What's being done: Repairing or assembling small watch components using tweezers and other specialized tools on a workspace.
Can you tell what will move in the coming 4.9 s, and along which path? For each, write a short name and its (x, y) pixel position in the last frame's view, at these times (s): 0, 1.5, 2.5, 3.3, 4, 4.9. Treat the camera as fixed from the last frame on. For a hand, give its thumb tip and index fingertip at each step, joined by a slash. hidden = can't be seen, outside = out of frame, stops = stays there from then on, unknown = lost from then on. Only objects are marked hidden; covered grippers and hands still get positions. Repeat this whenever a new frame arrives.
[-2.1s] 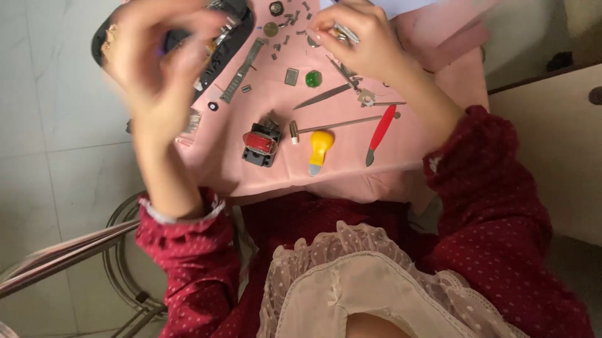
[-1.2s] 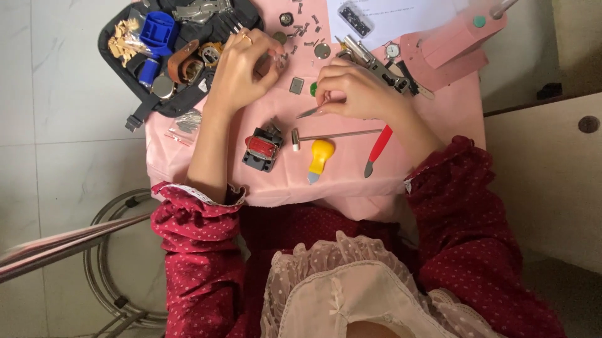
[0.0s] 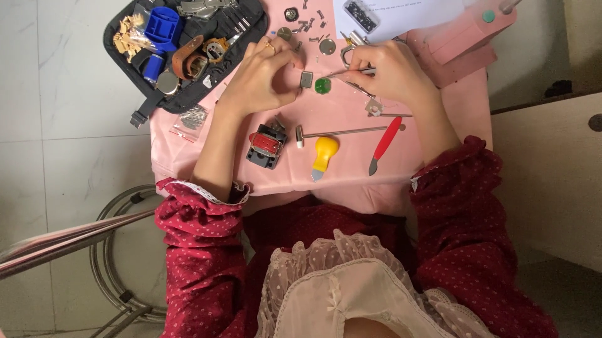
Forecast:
metal tweezers: (352, 72) (352, 72) (350, 73) (345, 67) (316, 115) (330, 112)
small square grey watch part: (307, 80) (315, 74) stops
thin silver precision screwdriver: (357, 88) (357, 88) (357, 88) (357, 88) hidden (345, 81)
left hand: (294, 94)/(298, 73) (304, 81)/(316, 69) (305, 77)/(322, 66) (317, 105)/(317, 88) (299, 88)/(292, 75) (305, 82)/(285, 75)
right hand: (350, 71)/(359, 72) (343, 72)/(359, 71) (343, 75)/(358, 74) (350, 72)/(353, 66) (318, 109)/(322, 102) (340, 85)/(346, 83)

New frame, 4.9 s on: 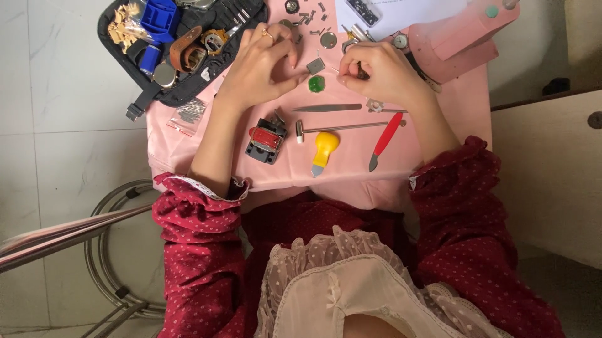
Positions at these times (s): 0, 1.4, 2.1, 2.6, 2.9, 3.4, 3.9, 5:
thin silver precision screwdriver: (346, 75) (341, 87) (344, 77) (342, 85) (344, 85) (347, 85) (362, 32) (317, 47)
left hand: (306, 75)/(286, 68) (308, 76)/(286, 68) (307, 98)/(319, 83) (311, 99)/(311, 81) (313, 96)/(312, 78) (318, 97)/(312, 76) (310, 62)/(301, 42) (321, 78)/(325, 77)
right hand: (340, 79)/(347, 77) (328, 92)/(327, 87) (348, 76)/(347, 77) (348, 80)/(348, 82) (347, 89)/(344, 85) (348, 87)/(345, 84) (367, 38)/(365, 35) (310, 46)/(308, 45)

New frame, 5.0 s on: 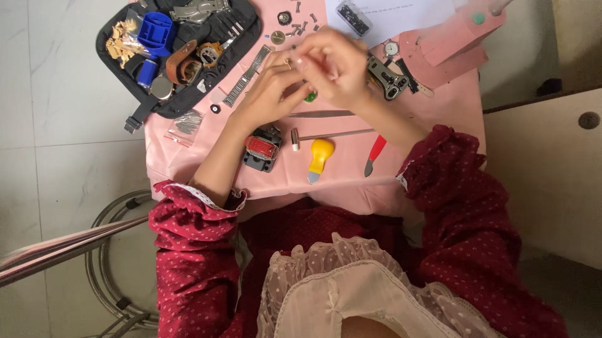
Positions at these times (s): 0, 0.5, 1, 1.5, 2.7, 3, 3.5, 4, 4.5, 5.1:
thin silver precision screwdriver: (307, 56) (264, 19) (259, 15) (262, 15) (268, 14) (270, 21) (286, 17) (305, 45) (317, 81) (330, 63)
small clear box of dark parts: (354, 18) (354, 18) (344, 15) (332, 18) (320, 17) stops
left hand: (313, 85)/(317, 84) (264, 35)/(260, 45) (258, 30)/(257, 40) (259, 30)/(256, 43) (263, 31)/(262, 40) (264, 30)/(264, 38) (276, 34)/(274, 46) (294, 60)/(286, 76) (316, 83)/(303, 96) (298, 95)/(302, 78)
right hand: (300, 55)/(299, 55) (347, 33)/(373, 20) (341, 23)/(356, 17) (328, 26)/(356, 28) (344, 58)/(361, 54) unknown

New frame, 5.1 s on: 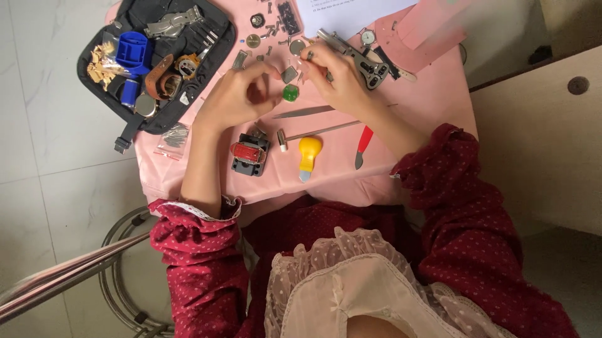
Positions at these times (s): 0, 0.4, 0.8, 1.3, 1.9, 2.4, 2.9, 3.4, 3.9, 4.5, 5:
thin silver precision screwdriver: (305, 62) (296, 78) (295, 78) (295, 77) (294, 81) (289, 88) (289, 87) (283, 86) stops
left hand: (278, 97)/(279, 80) (279, 100)/(274, 89) (281, 100)/(271, 95) (281, 101)/(270, 94) (281, 105)/(276, 89) (281, 105)/(277, 90) (282, 102)/(271, 94) (282, 100)/(267, 95) (281, 102)/(270, 94) stops
right hand: (306, 63)/(303, 62) (294, 81)/(298, 78) (294, 81)/(299, 78) (294, 80)/(301, 77) (293, 82)/(298, 80) (290, 92)/(296, 92) (290, 88)/(298, 89) (293, 83)/(281, 79) (293, 84)/(286, 74) (294, 84)/(282, 75) (295, 83)/(280, 75)

